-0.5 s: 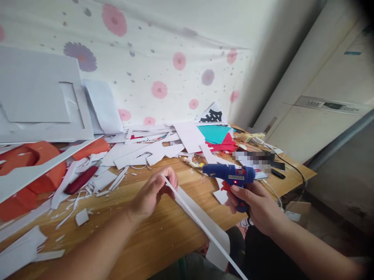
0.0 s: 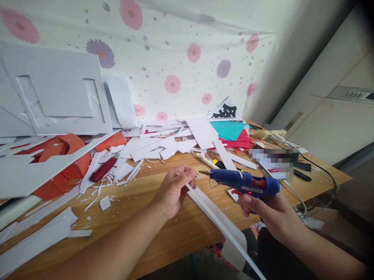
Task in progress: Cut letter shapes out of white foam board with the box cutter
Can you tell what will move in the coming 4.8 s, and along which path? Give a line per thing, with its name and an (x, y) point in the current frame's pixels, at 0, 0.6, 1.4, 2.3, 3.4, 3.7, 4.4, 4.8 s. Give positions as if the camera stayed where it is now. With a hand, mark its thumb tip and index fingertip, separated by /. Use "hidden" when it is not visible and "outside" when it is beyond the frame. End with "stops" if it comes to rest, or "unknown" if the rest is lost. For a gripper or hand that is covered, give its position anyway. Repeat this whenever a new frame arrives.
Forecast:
blue hot glue gun: (248, 185) (237, 180) (240, 171) (238, 179) (236, 180) (236, 181) (242, 176) (240, 181)
left hand: (195, 171)/(194, 177) (197, 177)/(191, 180) (199, 183)/(192, 187) (198, 174)/(194, 178) (198, 176)/(195, 177) (197, 176)/(194, 176) (196, 175)/(191, 179) (194, 173)/(190, 176)
right hand: (241, 197)/(237, 194) (236, 188)/(238, 203) (241, 176)/(242, 193) (236, 187)/(237, 201) (234, 188)/(236, 204) (234, 189)/(233, 203) (241, 183)/(241, 201) (221, 217)/(227, 200)

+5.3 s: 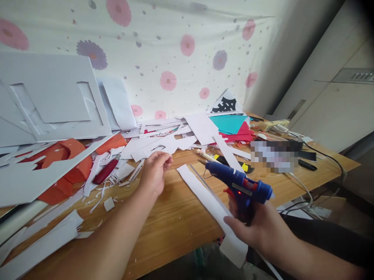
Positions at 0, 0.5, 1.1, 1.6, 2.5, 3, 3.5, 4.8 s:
blue hot glue gun: (241, 184) (238, 178) (237, 179) (233, 180) (237, 177) (239, 177) (236, 179) (232, 188)
long narrow white foam strip: (235, 219) (232, 215) (229, 229) (226, 230) (225, 229) (224, 226) (224, 230) (221, 229)
white foam letter piece with rounded end: (215, 210) (216, 215) (215, 220) stops
left hand: (170, 154)/(168, 158) (181, 157)/(185, 158) (196, 170)/(194, 169) (197, 170)/(193, 168) (191, 174)/(188, 175) (190, 164)/(186, 167) (193, 167)/(192, 168) (177, 158)/(183, 164)
right hand: (224, 213)/(227, 200) (220, 211)/(231, 200) (228, 189)/(228, 197) (227, 192)/(229, 201) (230, 190)/(229, 199) (232, 189)/(235, 203) (231, 191)/(233, 205) (224, 198)/(224, 208)

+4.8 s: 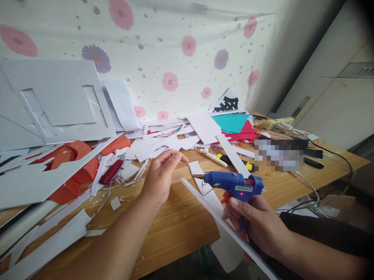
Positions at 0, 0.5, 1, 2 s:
long narrow white foam strip: (227, 227) (231, 228) (233, 227) (236, 224)
left hand: (182, 157)/(188, 163) (194, 172)/(196, 174) (196, 177)/(198, 181) (165, 155)/(166, 148)
right hand: (229, 196)/(229, 206) (224, 202)/(223, 203) (225, 203)/(219, 195) (231, 192)/(232, 198)

